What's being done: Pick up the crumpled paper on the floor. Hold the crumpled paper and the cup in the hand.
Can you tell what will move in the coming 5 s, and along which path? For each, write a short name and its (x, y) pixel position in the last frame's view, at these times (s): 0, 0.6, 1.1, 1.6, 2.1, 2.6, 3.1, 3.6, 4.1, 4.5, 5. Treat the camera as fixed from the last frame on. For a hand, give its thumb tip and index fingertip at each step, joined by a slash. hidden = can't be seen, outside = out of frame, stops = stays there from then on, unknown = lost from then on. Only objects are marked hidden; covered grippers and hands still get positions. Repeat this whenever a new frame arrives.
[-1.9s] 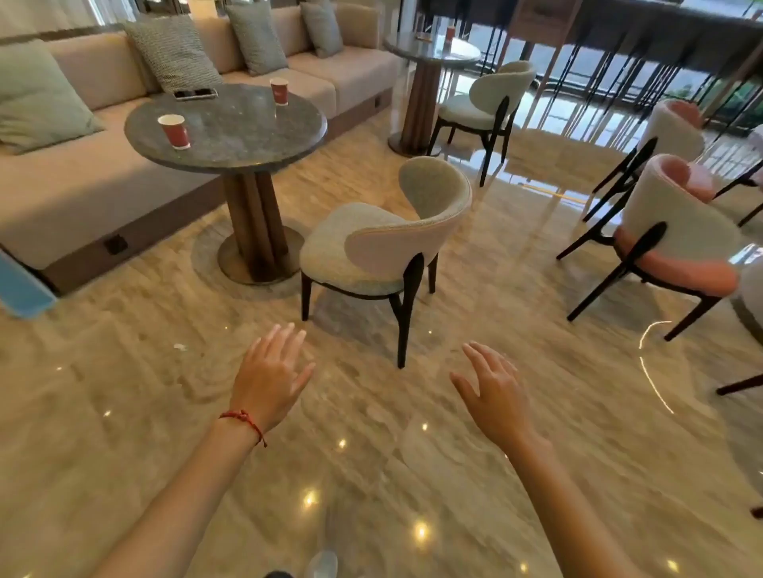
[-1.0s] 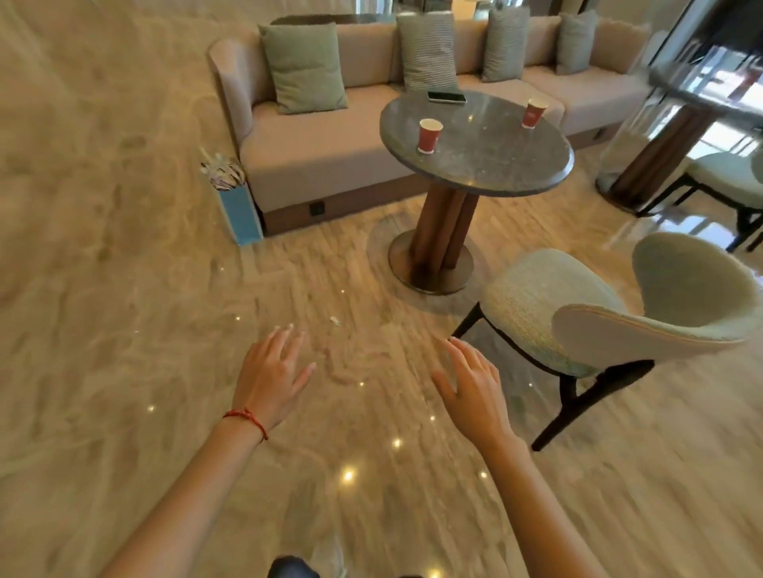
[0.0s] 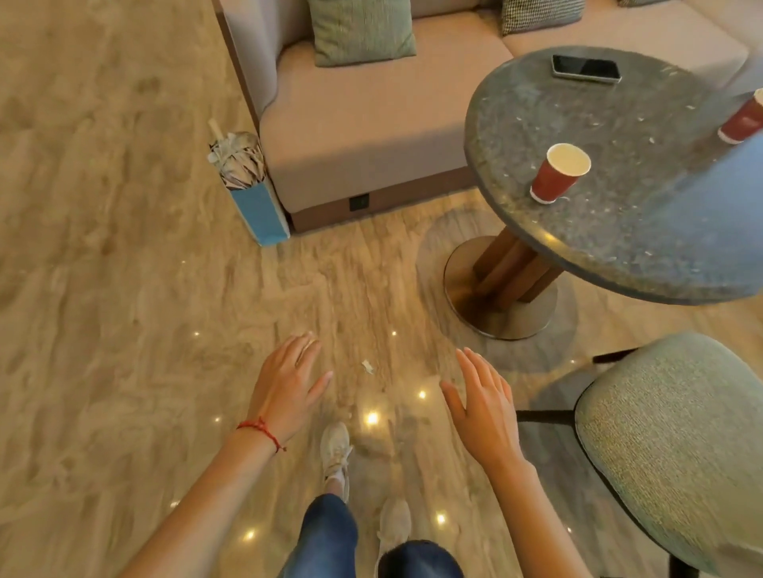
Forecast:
crumpled white paper: (368, 367) (368, 367) (368, 367) (370, 366) (367, 341) (348, 302) (332, 235) (439, 172) (511, 145) (509, 146) (542, 158)
red paper cup: (559, 173) (559, 173) (559, 173) (559, 173) (559, 173) (559, 173) (559, 173) (559, 173) (559, 173) (566, 174) (598, 196)
left hand: (337, 361)/(317, 345) (361, 335)/(355, 324) (368, 358)/(365, 363) (371, 364)/(371, 363) (366, 336)/(364, 334) (349, 295)/(343, 290) (333, 224)/(326, 216) (449, 158)/(445, 149) (525, 129)/(523, 122) (521, 132)/(520, 126) (557, 145)/(558, 142)
right hand: (442, 380)/(458, 346) (420, 340)/(430, 325) (410, 353)/(415, 343) (405, 351)/(411, 348) (403, 332)/(408, 322) (392, 300)/(401, 282) (394, 241)/(408, 216) (506, 193)/(535, 171) (560, 163)/(612, 160) (544, 151)/(595, 155) (577, 165)/(629, 175)

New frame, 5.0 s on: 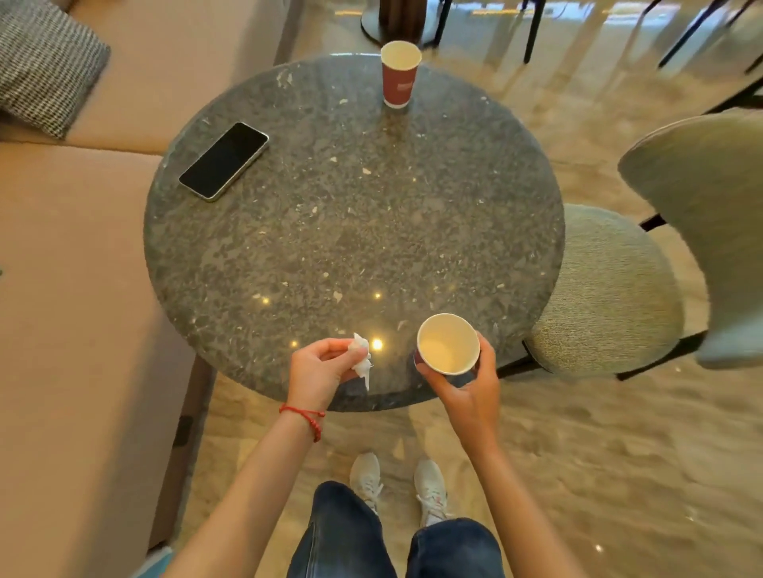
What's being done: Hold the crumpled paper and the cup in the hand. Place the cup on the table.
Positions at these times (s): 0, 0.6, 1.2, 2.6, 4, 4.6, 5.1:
crumpled white paper: (361, 358) (624, 437) outside outside outside outside outside
red paper cup: (447, 346) (747, 519) outside outside outside outside outside
left hand: (365, 348)/(362, 344) (633, 433)/(629, 428) outside outside outside outside outside
right hand: (416, 366)/(460, 328) (687, 504)/(745, 506) outside outside outside outside outside

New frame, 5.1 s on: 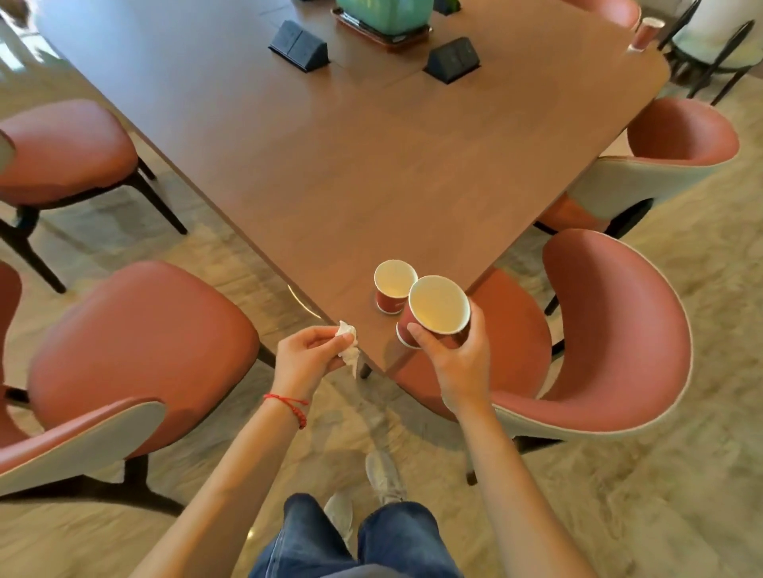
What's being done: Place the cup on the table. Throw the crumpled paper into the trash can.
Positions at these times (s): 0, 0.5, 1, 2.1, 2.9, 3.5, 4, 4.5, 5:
crumpled white paper: (348, 344) (344, 320) (338, 319) (74, 509) outside outside hidden hidden hidden
red paper cup: (435, 310) (408, 256) (396, 277) (126, 417) outside outside hidden hidden hidden
red paper cup: (393, 286) (393, 286) (399, 297) (159, 429) outside outside hidden hidden hidden
left hand: (350, 333)/(348, 332) (345, 307)/(341, 309) (338, 310)/(335, 309) (66, 496)/(59, 498) outside unknown
right hand: (406, 326)/(446, 295) (389, 277)/(415, 242) (381, 300)/(404, 262) (121, 471)/(119, 399) outside outside unknown

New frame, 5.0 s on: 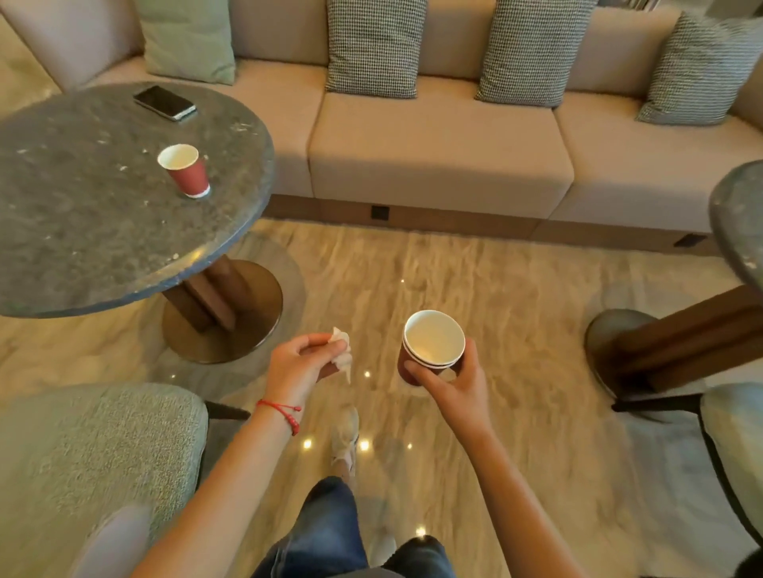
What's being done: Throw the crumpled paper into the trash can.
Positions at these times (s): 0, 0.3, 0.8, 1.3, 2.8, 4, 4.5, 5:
crumpled white paper: (342, 352) (331, 244) (320, 170) (279, 145) (162, 191) (276, 115) (419, 105) (526, 116)
red paper cup: (433, 340) (404, 230) (378, 138) (317, 101) (179, 155) (320, 99) (467, 99) (572, 131)
red paper cup: (421, 364) (393, 250) (371, 156) (321, 116) hidden (319, 112) (459, 111) (554, 137)
red paper cup: (185, 170) (185, 170) (185, 170) (185, 170) (197, 168) (320, 124) (454, 121) (546, 146)
left hand: (345, 342)/(339, 337) (333, 236)/(329, 234) (319, 163)/(315, 163) (275, 142)/(270, 138) (156, 188)/(150, 188) (276, 114)/(273, 108) (422, 101)/(418, 101) (532, 114)/(532, 112)
right hand: (406, 367)/(436, 333) (382, 253)/(406, 225) (361, 160)/(381, 134) (314, 126)/(317, 94) (188, 178)/(169, 143) (306, 118)/(320, 93) (445, 113)/(469, 95) (541, 134)/(578, 127)

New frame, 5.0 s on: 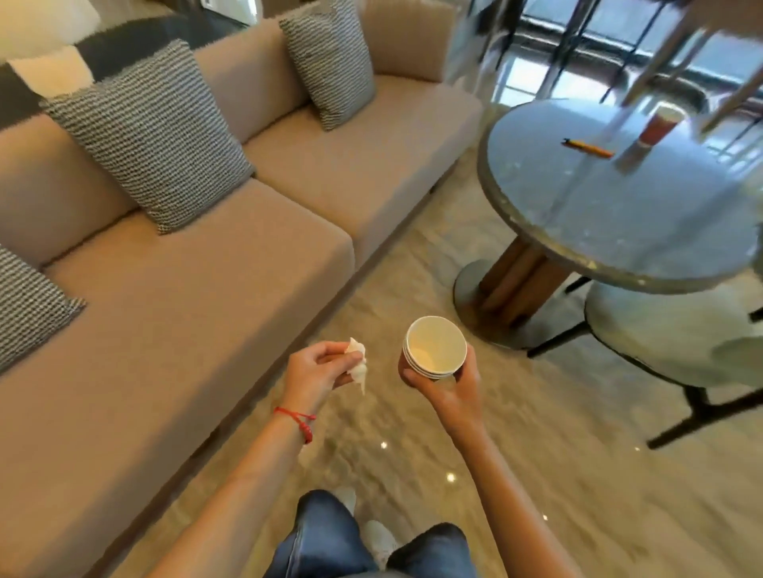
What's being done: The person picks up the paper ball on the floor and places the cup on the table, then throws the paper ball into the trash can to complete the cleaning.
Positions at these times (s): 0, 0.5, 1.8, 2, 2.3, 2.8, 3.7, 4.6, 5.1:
crumpled white paper: (356, 362) (480, 375) outside outside outside outside outside outside outside
red paper cup: (435, 346) (559, 411) outside outside outside outside outside outside outside
red paper cup: (426, 371) (534, 428) outside outside outside outside outside outside outside
red paper cup: (417, 375) (521, 426) outside outside outside outside outside outside outside
left hand: (360, 355)/(354, 347) (491, 369)/(487, 364) outside outside outside outside outside outside outside
right hand: (402, 373)/(438, 336) (510, 416)/(565, 407) outside outside outside outside outside outside outside

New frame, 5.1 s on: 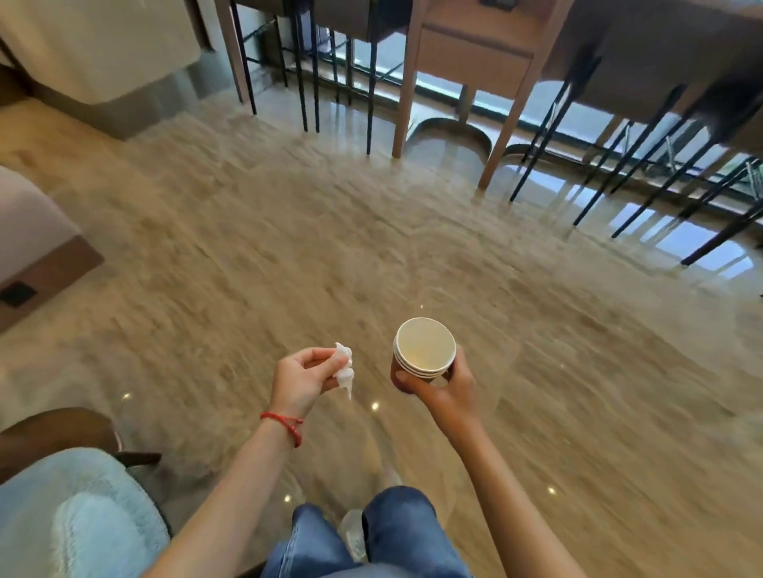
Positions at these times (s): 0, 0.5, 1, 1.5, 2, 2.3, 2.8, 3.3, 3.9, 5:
crumpled white paper: (345, 367) (277, 289) (174, 262) (34, 203) outside outside outside outside outside outside
red paper cup: (424, 346) (333, 234) (221, 203) (79, 142) outside outside outside outside outside outside
red paper cup: (416, 371) (335, 255) (229, 220) (88, 158) outside outside outside outside hidden outside
red paper cup: (407, 378) (330, 264) (226, 229) (84, 167) outside outside outside outside hidden outside
left hand: (346, 354)/(342, 355) (273, 279)/(273, 282) (166, 255)/(162, 256) (27, 199)/(22, 197) outside outside outside outside outside outside
right hand: (398, 379)/(429, 339) (324, 266)/(332, 234) (221, 232)/(219, 202) (79, 169)/(79, 142) outside outside outside outside outside outside

